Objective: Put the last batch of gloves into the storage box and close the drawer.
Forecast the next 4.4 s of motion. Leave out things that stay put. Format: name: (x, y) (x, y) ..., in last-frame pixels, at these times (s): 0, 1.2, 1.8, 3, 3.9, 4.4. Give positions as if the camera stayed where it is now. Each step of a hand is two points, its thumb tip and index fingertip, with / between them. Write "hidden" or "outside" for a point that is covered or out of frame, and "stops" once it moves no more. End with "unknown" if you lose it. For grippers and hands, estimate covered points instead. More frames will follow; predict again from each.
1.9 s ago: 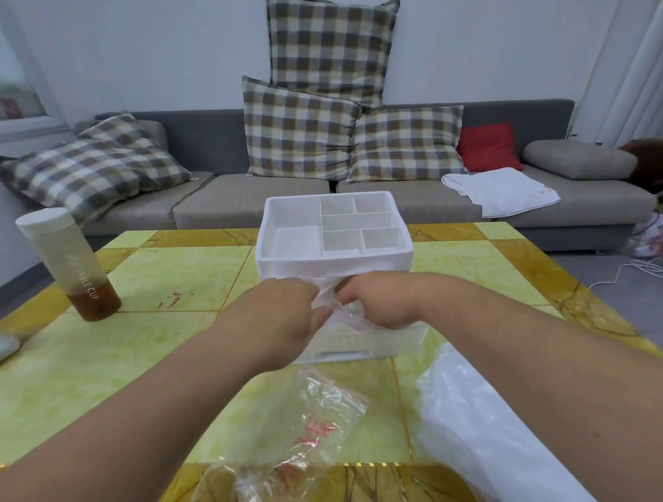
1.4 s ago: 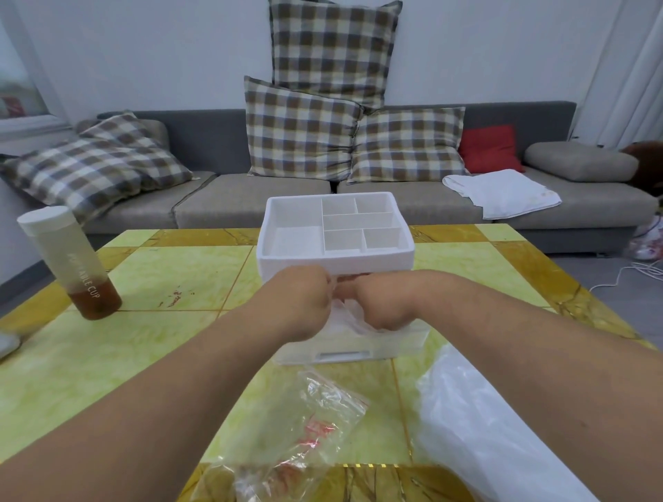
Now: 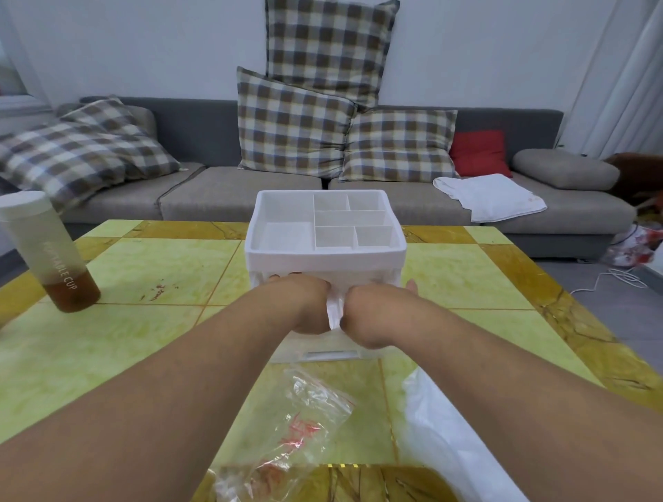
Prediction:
bunch of clear plastic gloves: (336, 311) (331, 310) (367, 322) stops
bunch of clear plastic gloves: hidden hidden hidden (481, 456) (498, 452) (520, 447)
left hand: (329, 312)/(328, 311) (287, 298)/(299, 303) (348, 313)/(350, 296) (410, 404)/(415, 391) (474, 447)/(465, 396) (470, 425)/(476, 406)
right hand: (356, 310)/(350, 305) (364, 294)/(370, 315) (419, 300)/(393, 279) (499, 387)/(507, 389) (507, 421)/(509, 414) (510, 382)/(508, 367)

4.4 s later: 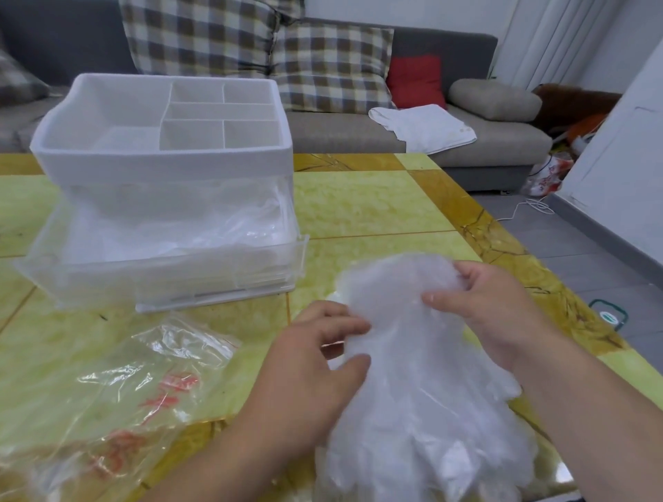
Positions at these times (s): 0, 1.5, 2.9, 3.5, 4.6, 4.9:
bunch of clear plastic gloves: (420, 367) (388, 369) (377, 355) (370, 354) (464, 310) (415, 277)
left hand: (369, 352)/(377, 330) (352, 326)/(363, 309) (332, 270)/(351, 278) (356, 281)/(359, 283) (440, 196)/(419, 260) (420, 212)/(407, 239)
right hand: (420, 301)/(419, 285) (396, 314)/(393, 289) (408, 279)/(396, 282) (404, 286)/(391, 281) (492, 211)/(526, 259) (415, 320)/(384, 259)

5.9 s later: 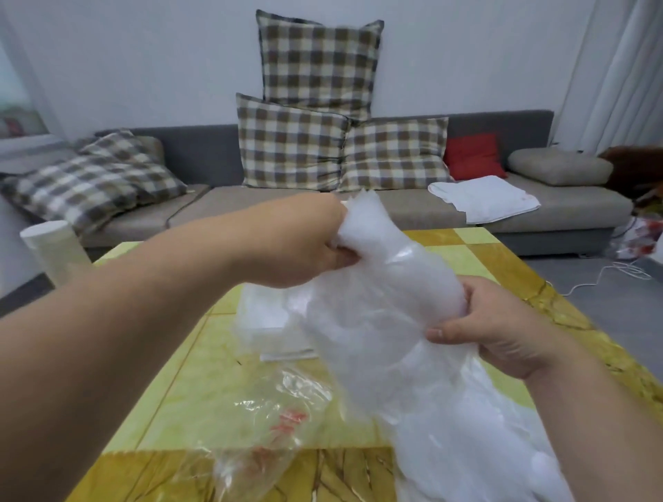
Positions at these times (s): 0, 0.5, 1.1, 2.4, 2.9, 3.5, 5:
bunch of clear plastic gloves: (383, 308) (372, 283) (304, 277) (311, 295) (311, 313) stops
left hand: (364, 256)/(354, 262) (326, 224)/(325, 232) (271, 268)/(266, 278) (287, 309)/(302, 301) (295, 317)/(301, 302) (313, 313)/(296, 289) (268, 300)/(285, 295)
right hand: (431, 345)/(406, 301) (404, 295)/(389, 281) (326, 285)/(311, 290) (338, 292)/(312, 294) (333, 314)/(308, 299) (322, 318)/(305, 297) (343, 327)/(315, 290)

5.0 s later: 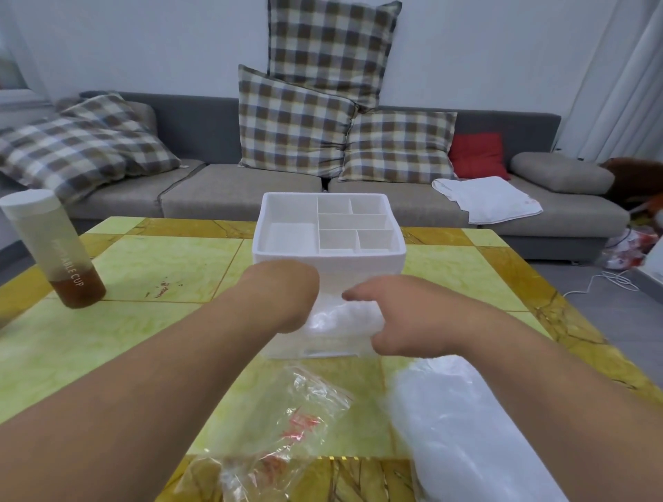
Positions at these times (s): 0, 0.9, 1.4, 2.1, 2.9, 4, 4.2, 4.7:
bunch of clear plastic gloves: hidden hidden (480, 455) (474, 447) (493, 467) (494, 463) (496, 460) (485, 464)
left hand: (287, 297)/(303, 292) (377, 326)/(391, 292) (435, 440)/(434, 408) (447, 436)/(434, 394) (421, 414)/(428, 419) (437, 408)/(437, 411) (439, 408)/(430, 411) (443, 401)/(434, 404)
right hand: (376, 336)/(342, 291) (436, 320)/(406, 282) (490, 391)/(482, 375) (481, 394)/(497, 393) (490, 419)/(456, 389) (486, 386)/(457, 371) (473, 430)/(462, 393) (477, 405)/(459, 403)

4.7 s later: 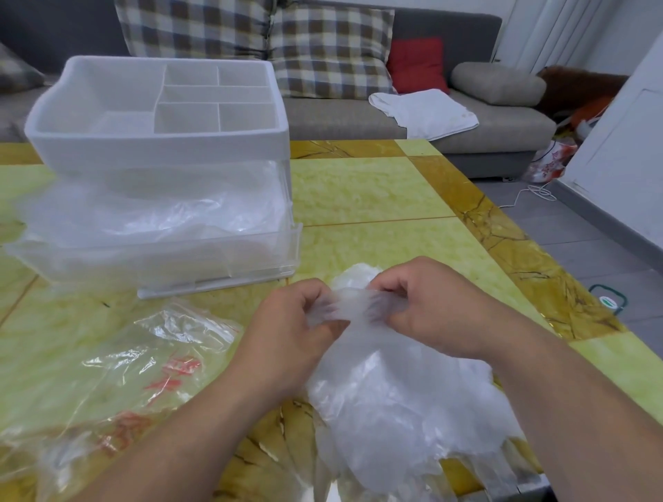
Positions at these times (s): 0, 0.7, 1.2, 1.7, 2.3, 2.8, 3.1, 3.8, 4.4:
bunch of clear plastic gloves: (388, 378) (365, 322) (254, 312) (214, 282) (162, 165) (149, 183) (158, 190) (182, 213) (194, 213)
left hand: (346, 316)/(333, 321) (344, 256)/(318, 242) (247, 237)/(239, 195) (150, 191)/(137, 174) (97, 148)/(75, 146) (75, 149)/(61, 146) (29, 90)/(37, 61) (153, 222)/(131, 233) (204, 230)/(203, 179)
right hand: (386, 315)/(364, 316) (417, 294)/(430, 281) (323, 262)/(322, 268) (305, 202)/(283, 198) (196, 163)/(180, 168) (218, 212)/(190, 193) (207, 206)/(185, 201) (215, 224)/(199, 208) (206, 211)/(205, 213)

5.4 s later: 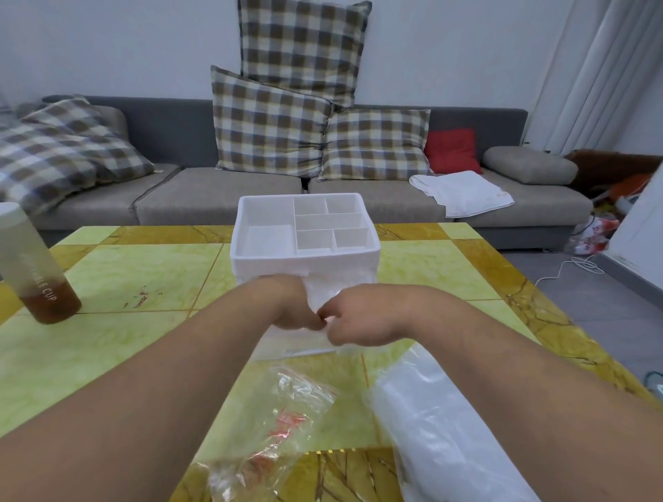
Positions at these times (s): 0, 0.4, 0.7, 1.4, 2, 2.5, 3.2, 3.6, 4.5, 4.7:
bunch of clear plastic gloves: (321, 295) (310, 306) (316, 303) (314, 305) (309, 309) (324, 313) stops
left hand: (324, 329)/(297, 308) (294, 321)/(291, 313) (311, 327)/(298, 291) (292, 284)/(287, 291) (293, 329)/(293, 309) (270, 296)/(276, 304) (410, 417)/(414, 396) (416, 408)/(412, 403) (409, 417)/(404, 386) (408, 417)/(403, 387)
right hand: (331, 333)/(330, 338) (320, 304)/(314, 302) (339, 307)/(349, 320) (339, 269)/(327, 282) (316, 324)/(314, 296) (391, 302)/(364, 298) (479, 392)/(463, 377) (456, 376)/(469, 345) (454, 365)/(464, 337) (456, 380)/(461, 371)

